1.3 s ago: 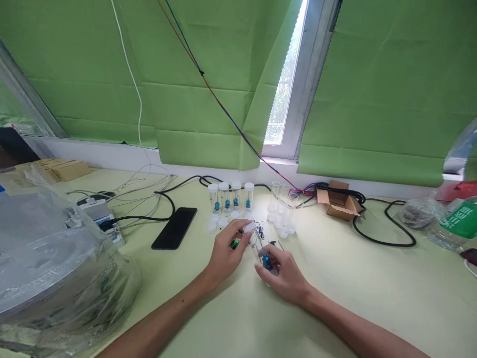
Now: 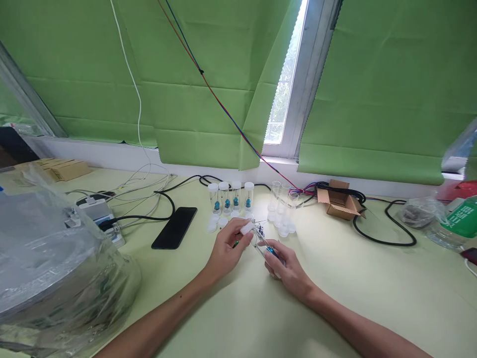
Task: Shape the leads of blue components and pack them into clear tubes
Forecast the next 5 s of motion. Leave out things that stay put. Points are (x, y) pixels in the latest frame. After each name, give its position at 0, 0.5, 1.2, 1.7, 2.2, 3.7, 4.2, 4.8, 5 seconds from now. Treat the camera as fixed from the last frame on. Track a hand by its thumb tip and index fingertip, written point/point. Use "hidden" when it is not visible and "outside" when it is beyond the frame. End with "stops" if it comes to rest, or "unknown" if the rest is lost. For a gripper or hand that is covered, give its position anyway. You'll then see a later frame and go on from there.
clear tube with blue component inside: (267, 251) (271, 260) (270, 265) (270, 266) (271, 267) (273, 275) (270, 270) (265, 258) (265, 256)
white tube cap: (247, 228) (243, 235) (240, 247) (240, 249) (240, 249) (243, 250) (248, 254) (268, 234) (270, 233)
left hand: (252, 233)/(253, 224) (258, 240)/(254, 232) (253, 240)/(247, 251) (252, 240)/(247, 253) (252, 241)/(246, 253) (254, 243)/(251, 254) (262, 252)/(258, 246) (246, 237)/(253, 238) (250, 239)/(255, 248)
right hand: (266, 252)/(258, 246) (267, 251)/(258, 256) (264, 259)/(252, 261) (264, 260)/(252, 262) (263, 261)/(251, 262) (261, 262)/(254, 260) (258, 273)/(254, 259) (262, 260)/(260, 224) (263, 257)/(260, 221)

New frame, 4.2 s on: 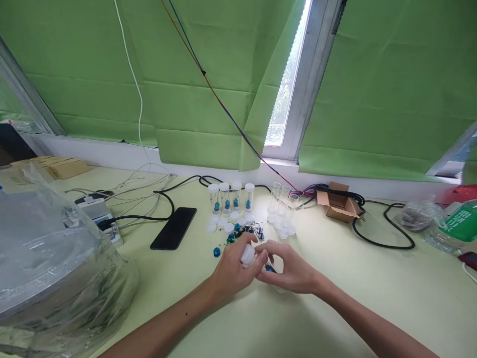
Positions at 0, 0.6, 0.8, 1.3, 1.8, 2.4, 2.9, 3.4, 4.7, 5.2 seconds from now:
clear tube with blue component inside: (270, 272) (265, 259) (266, 258) (266, 259) (272, 220) (257, 199) stops
white tube cap: (248, 256) (268, 236) (270, 234) (271, 234) (278, 208) (258, 189) stops
left hand: (263, 254)/(259, 248) (247, 238)/(253, 240) (251, 240)/(256, 250) (254, 243)/(256, 258) (256, 247)/(257, 261) (261, 254)/(254, 270) (262, 257)/(257, 272) (263, 257)/(258, 273) (265, 261)/(259, 279) (268, 272)/(260, 287)
right hand: (258, 275)/(254, 261) (262, 262)/(260, 226) (263, 259)/(261, 223) (264, 254)/(262, 228) (268, 221)/(271, 201) (253, 201)/(257, 187) (253, 201)/(257, 188) (254, 202)/(257, 183) (284, 211)/(279, 208) (278, 209)/(273, 207)

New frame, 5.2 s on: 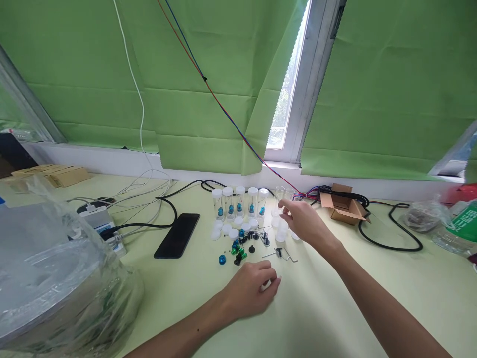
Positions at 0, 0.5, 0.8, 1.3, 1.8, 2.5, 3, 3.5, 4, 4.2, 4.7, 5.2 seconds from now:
round blue component: (222, 259) (222, 259) (222, 259) (222, 259) (222, 259) (222, 259) (222, 259) (221, 261) (231, 267) (236, 269) (280, 254) (272, 262)
left hand: (277, 279)/(270, 295) (279, 290)/(272, 301) (282, 297)/(276, 306) (284, 310)/(272, 317) (284, 306)/(272, 315) (283, 302)/(273, 313) (282, 288)/(269, 303) (294, 312)/(278, 323) (294, 313)/(278, 323) (295, 318)/(279, 326) (280, 289)/(277, 293) (272, 268)/(277, 257)
right hand: (284, 214)/(278, 211) (280, 208)/(279, 203) (257, 233)/(253, 231) (240, 263)/(237, 257) (243, 260)/(239, 248) (248, 256)/(242, 245) (250, 255)/(245, 246) (233, 271)/(218, 264) (233, 270)/(229, 271) (237, 269)/(234, 275) (283, 250)/(279, 245) (274, 259)/(272, 250)

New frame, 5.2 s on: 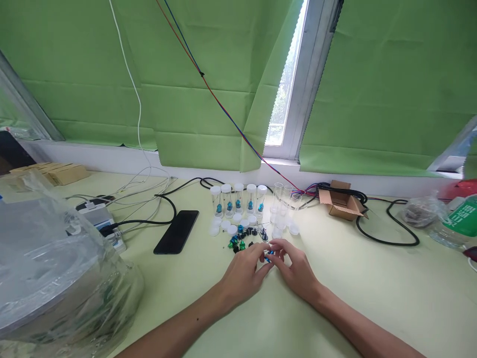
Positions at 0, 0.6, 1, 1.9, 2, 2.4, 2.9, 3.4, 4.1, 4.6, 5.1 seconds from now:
round blue component: (270, 257) (269, 263) (264, 253) (266, 254) (270, 262) (278, 280) (280, 302) stops
left hand: (270, 263)/(275, 252) (272, 269)/(281, 260) (268, 258)/(269, 252) (271, 260)/(271, 251) (276, 268)/(275, 260) (283, 293)/(281, 284) (285, 318)/(274, 306) (285, 321)/(271, 305) (286, 317)/(272, 303) stops
right hand: (272, 254)/(270, 245) (270, 258)/(269, 248) (276, 249)/(272, 246) (278, 251)/(270, 246) (280, 249)/(271, 246) (280, 249)/(270, 246) (265, 253)/(258, 256) (248, 249)/(247, 255) (247, 247)/(249, 254) (252, 250)/(255, 258) (246, 234)/(247, 242)

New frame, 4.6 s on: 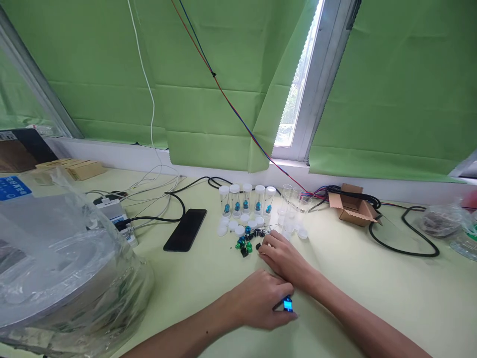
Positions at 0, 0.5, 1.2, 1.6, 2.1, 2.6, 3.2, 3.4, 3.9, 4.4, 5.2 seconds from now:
round blue component: (288, 304) (287, 304) (287, 304) (287, 304) (287, 304) (286, 303) (287, 304) (287, 304) (286, 304) (286, 296) (273, 252)
thin L-shaped metal hex key: hidden hidden hidden hidden hidden hidden hidden hidden (257, 220) (261, 219) (279, 236)
left hand: (294, 322)/(279, 307) (293, 321)/(278, 309) (292, 321)/(278, 309) (292, 320)/(278, 310) (293, 321)/(278, 308) (292, 320)/(278, 307) (292, 320)/(277, 306) (292, 319)/(277, 307) (292, 320)/(278, 307) (292, 309)/(281, 302) (280, 255)/(279, 247)
right hand: (260, 251)/(263, 259) (253, 234)/(254, 243) (256, 239)/(255, 243) (259, 234)/(254, 231) (259, 238)/(255, 237) (257, 229)/(255, 234) (258, 230)/(255, 232) (258, 230)/(256, 234) (257, 226)/(259, 229) (265, 225)/(264, 229) (280, 250)/(278, 256)

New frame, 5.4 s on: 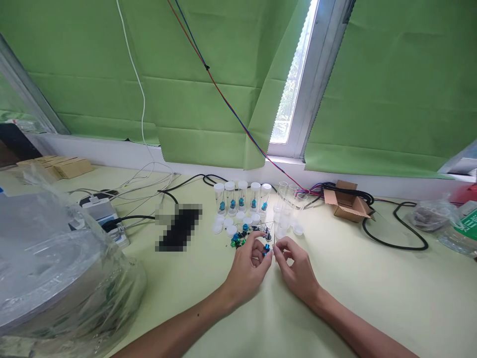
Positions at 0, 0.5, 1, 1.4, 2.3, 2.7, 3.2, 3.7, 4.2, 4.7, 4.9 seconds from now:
round blue component: (267, 249) (264, 248) (268, 253) (273, 258) (273, 258) (273, 258) (273, 258) (272, 267) (272, 270) (257, 243) (253, 242)
thin L-shaped metal hex key: (274, 235) (275, 239) (274, 244) (279, 249) (279, 249) (279, 249) (278, 250) (277, 249) (277, 250) (260, 227) (257, 226)
left hand: (273, 250)/(269, 237) (271, 251)/(272, 244) (273, 258)/(276, 247) (277, 261)/(280, 260) (279, 262)/(279, 262) (279, 263)/(280, 259) (282, 260)/(279, 257) (280, 252)/(280, 263) (281, 254)/(278, 268) (261, 228)/(260, 240) (256, 225)/(256, 237)
right hand: (276, 248)/(274, 254) (273, 250)/(271, 253) (277, 247)/(277, 239) (284, 243)/(286, 231) (284, 242)/(286, 234) (283, 243)/(282, 235) (281, 244)/(279, 234) (282, 244)/(277, 237) (281, 245)/(278, 235) (284, 241)/(280, 240) (274, 251)/(266, 249)

